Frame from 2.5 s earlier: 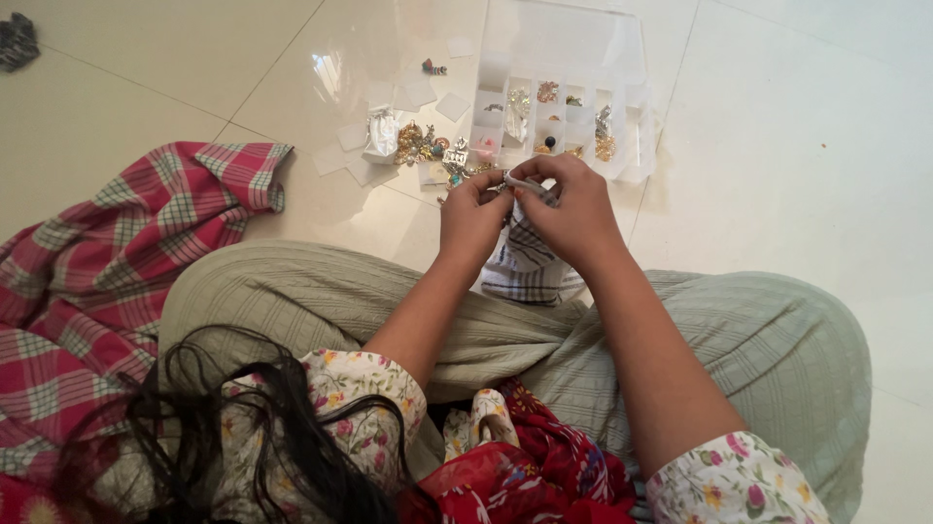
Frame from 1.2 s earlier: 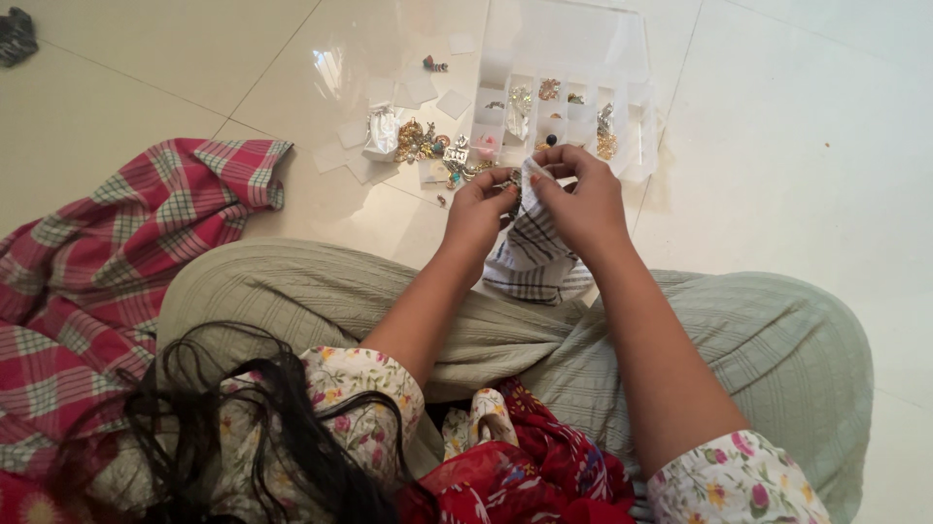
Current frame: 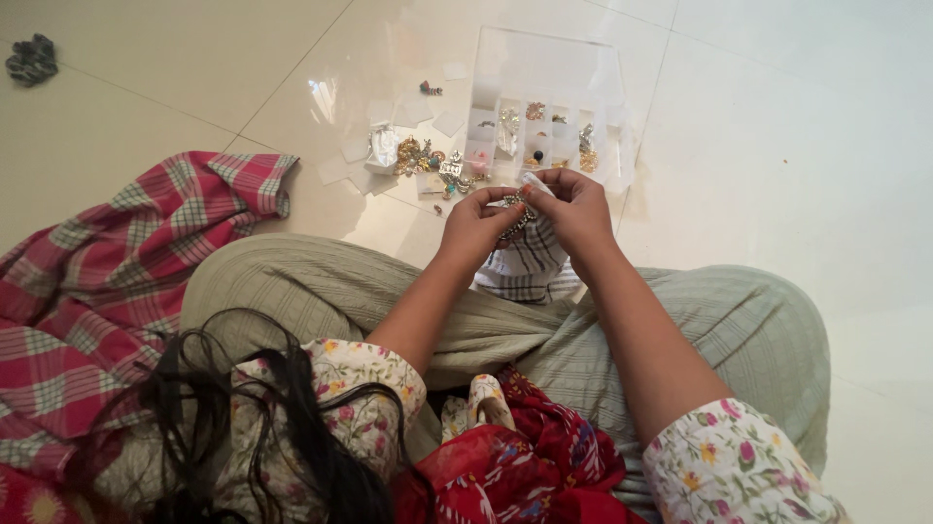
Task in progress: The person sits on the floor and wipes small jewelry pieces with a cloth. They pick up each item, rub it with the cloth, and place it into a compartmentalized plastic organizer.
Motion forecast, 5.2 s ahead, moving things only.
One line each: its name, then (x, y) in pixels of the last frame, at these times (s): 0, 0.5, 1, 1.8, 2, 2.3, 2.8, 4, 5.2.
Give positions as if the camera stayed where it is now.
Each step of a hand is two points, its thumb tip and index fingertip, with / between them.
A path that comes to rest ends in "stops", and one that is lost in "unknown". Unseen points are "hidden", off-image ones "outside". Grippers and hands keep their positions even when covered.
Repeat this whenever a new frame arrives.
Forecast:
ornate dark silver jewelry piece: (516, 224) (511, 210) (510, 219) (507, 205) (507, 209) (510, 207) (514, 207) (510, 228) hidden
left hand: (521, 206)/(519, 195) (511, 204)/(511, 184) (516, 201)/(514, 186) (521, 203)/(518, 174) (531, 217)/(514, 182) (530, 211)/(522, 187) (527, 210)/(519, 194) (515, 196)/(520, 201) (495, 192)/(509, 200)
right hand: (527, 188)/(528, 181) (535, 183)/(532, 177) (527, 186)/(528, 179) (527, 190)/(524, 179) (528, 186)/(529, 183) (530, 184)/(529, 185) (548, 174)/(543, 172) (525, 198)/(522, 189) (513, 196)/(512, 194)

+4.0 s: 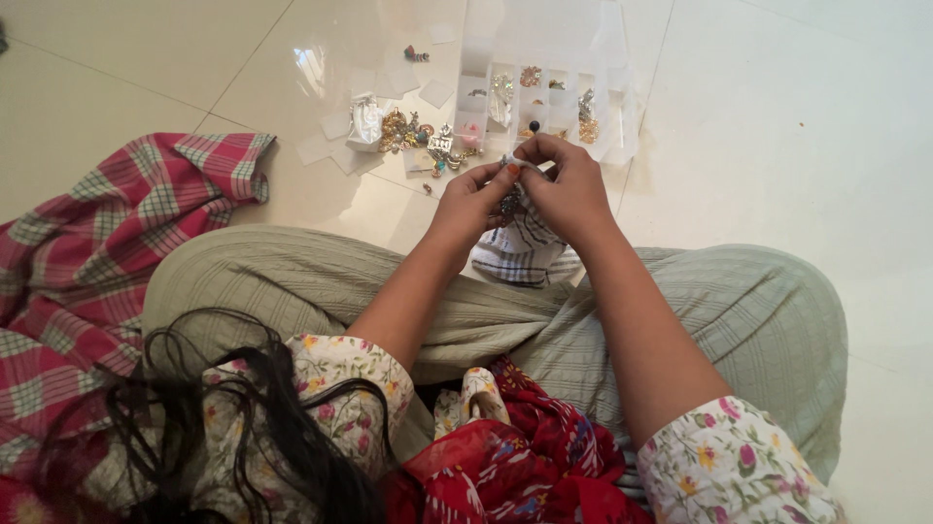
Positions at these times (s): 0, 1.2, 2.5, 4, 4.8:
ornate dark silver jewelry piece: (507, 204) hidden (496, 198) (501, 183) (503, 179)
left hand: (512, 169)/(518, 174) (491, 165)/(506, 174) (493, 167)/(508, 175) (512, 185)/(503, 192) (509, 180)/(499, 180)

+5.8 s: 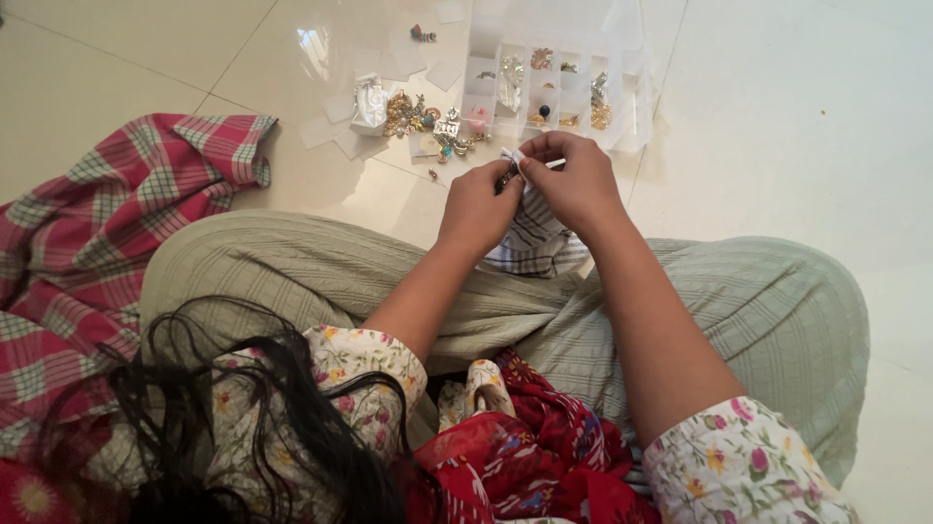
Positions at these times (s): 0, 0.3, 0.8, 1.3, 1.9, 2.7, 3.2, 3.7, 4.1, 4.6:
white checked cloth: (534, 230) (534, 229) (538, 220) (529, 216) (526, 225) (523, 241) (517, 239) (520, 238) (515, 242) (530, 206)
ornate dark silver jewelry piece: (506, 178) (508, 174) (515, 170) (508, 157) (494, 175) (500, 171) (493, 172) (483, 162) (483, 165) (507, 139)
left hand: (520, 178)/(516, 173) (520, 177)/(514, 181) (522, 175)/(525, 189) (516, 165)/(510, 181) (505, 163)/(505, 161) (503, 160)/(514, 168) (494, 151)/(508, 159) (474, 149)/(482, 147) (485, 149)/(490, 149) (524, 154)/(518, 143)
right hand: (523, 163)/(526, 157) (527, 160)/(531, 157) (539, 139)/(536, 140) (540, 140)/(535, 138) (521, 172)/(519, 156) (512, 185)/(517, 166) (505, 178)/(513, 162) (514, 182)/(517, 170) (500, 191)/(499, 173) (560, 135)/(554, 128)

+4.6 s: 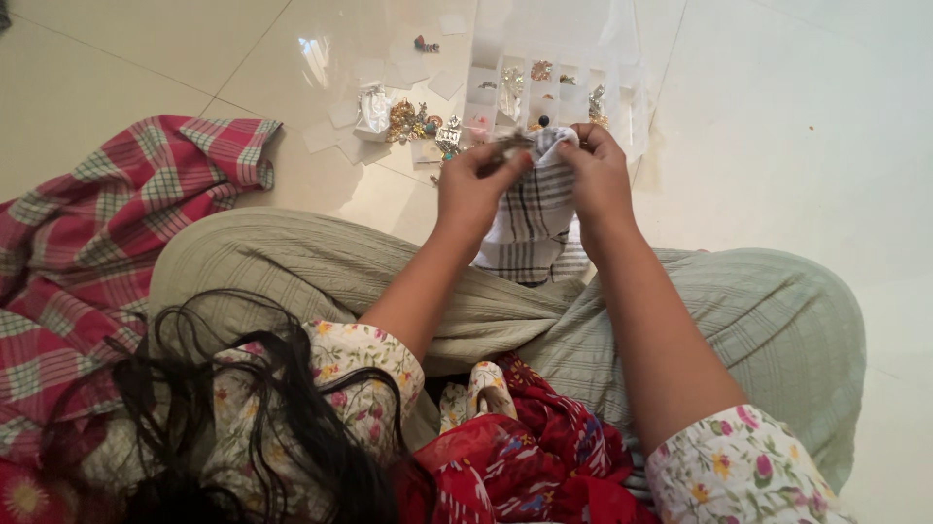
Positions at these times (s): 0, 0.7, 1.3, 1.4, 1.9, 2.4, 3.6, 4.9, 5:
white checked cloth: (532, 211) (521, 231) (545, 198) (543, 204) (527, 234) (526, 230) (531, 220) (523, 233) (523, 234)
ornate dark silver jewelry piece: (510, 146) (512, 150) (502, 159) (511, 166) (517, 177) (513, 195) (514, 183) (509, 198) (510, 202)
left hand: (527, 161)/(521, 150) (516, 145)/(514, 135) (514, 157)/(511, 161) (524, 169)/(518, 182) (512, 159)/(530, 168) (517, 164)/(526, 187) (512, 153)/(521, 178) (514, 164)/(524, 183) (518, 167)/(528, 186)
right hand: (562, 142)/(556, 136) (529, 160)/(517, 155) (588, 121)/(584, 118) (556, 128)/(554, 127) (536, 158)/(536, 147) (529, 172)/(538, 159) (541, 145)/(541, 138) (528, 174)/(531, 160) (525, 180)/(535, 162)

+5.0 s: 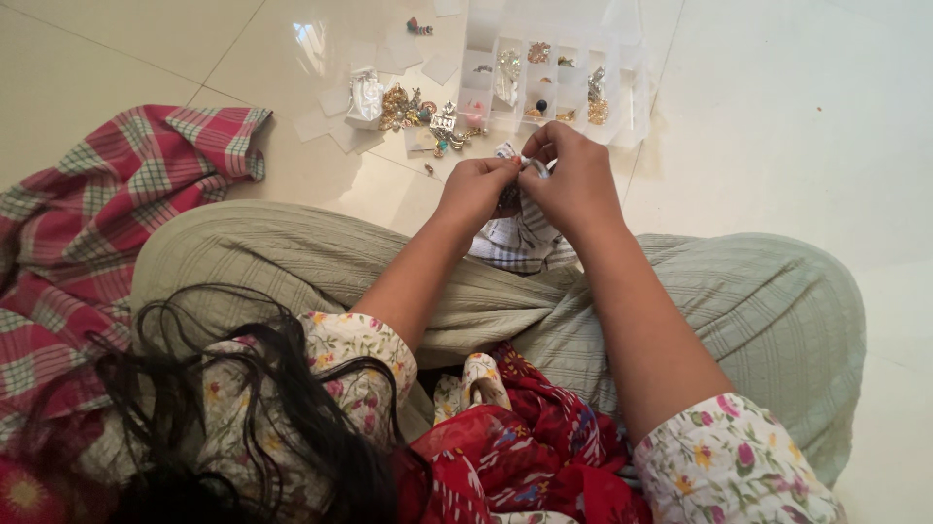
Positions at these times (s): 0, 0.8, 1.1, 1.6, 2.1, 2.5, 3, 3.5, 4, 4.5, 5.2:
white checked cloth: (522, 226) (517, 226) (514, 226) (549, 173) (600, 151) (554, 211) (549, 217) (550, 223) (553, 230) (551, 225) (559, 177)
ornate dark silver jewelry piece: (509, 194) (492, 188) (488, 175) (483, 159) (486, 154) (515, 182) (509, 189) (513, 196) (519, 199) (514, 190) (510, 176)
left hand: (517, 158)/(527, 178) (496, 153)/(506, 161) (497, 155)/(497, 157) (482, 139)/(488, 146) (487, 139)/(497, 147) (515, 156)/(528, 163) (512, 158)/(524, 166) (520, 163)/(528, 176) (527, 170)/(535, 187) (519, 156)/(530, 175) (501, 153)/(513, 172)
right hand: (524, 171)/(533, 153) (512, 163)/(525, 153) (495, 196)/(515, 143) (590, 93)/(596, 89) (690, 65)/(694, 46) (541, 137)/(535, 119) (522, 161)/(533, 155) (530, 170)/(543, 149) (541, 174)/(528, 154) (533, 166)/(549, 157) (601, 100)/(578, 88)

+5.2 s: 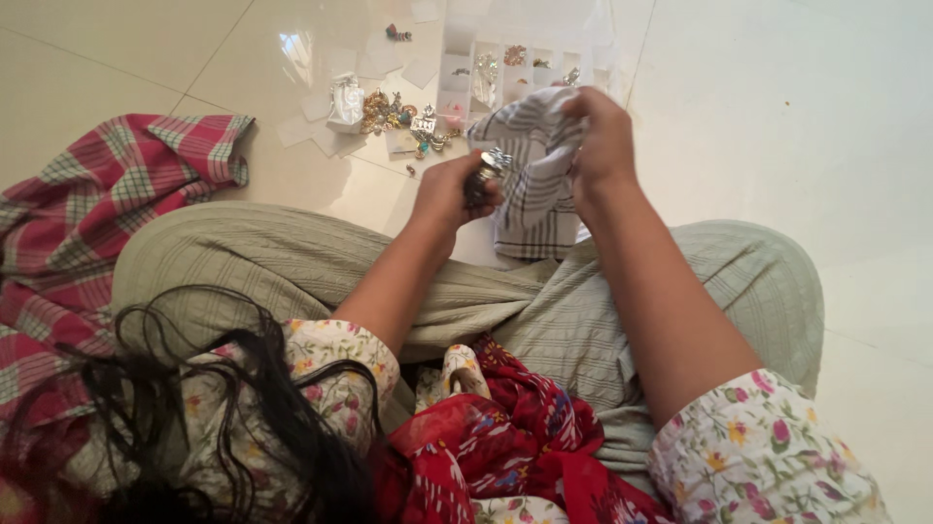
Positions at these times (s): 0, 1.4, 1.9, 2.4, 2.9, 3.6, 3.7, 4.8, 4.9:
white checked cloth: (535, 175) (527, 235) (537, 193) (531, 223) (530, 216) (523, 210) stops
ornate dark silver jewelry piece: (487, 175) (471, 179) (470, 160) (491, 177) (491, 161) (485, 165) stops
left hand: (477, 152)/(490, 171) (466, 142)/(480, 156) (459, 140)/(472, 149) (486, 149)/(501, 159) (477, 144)/(492, 147) (475, 134)/(494, 157) (467, 132)/(489, 158) (482, 141)/(494, 143) (481, 141)/(491, 146)
right hand: (573, 96)/(550, 85) (495, 172)/(483, 158) (549, 145)/(544, 124) (505, 152)/(497, 134) (516, 155)/(507, 135) (506, 151)/(492, 128) stops

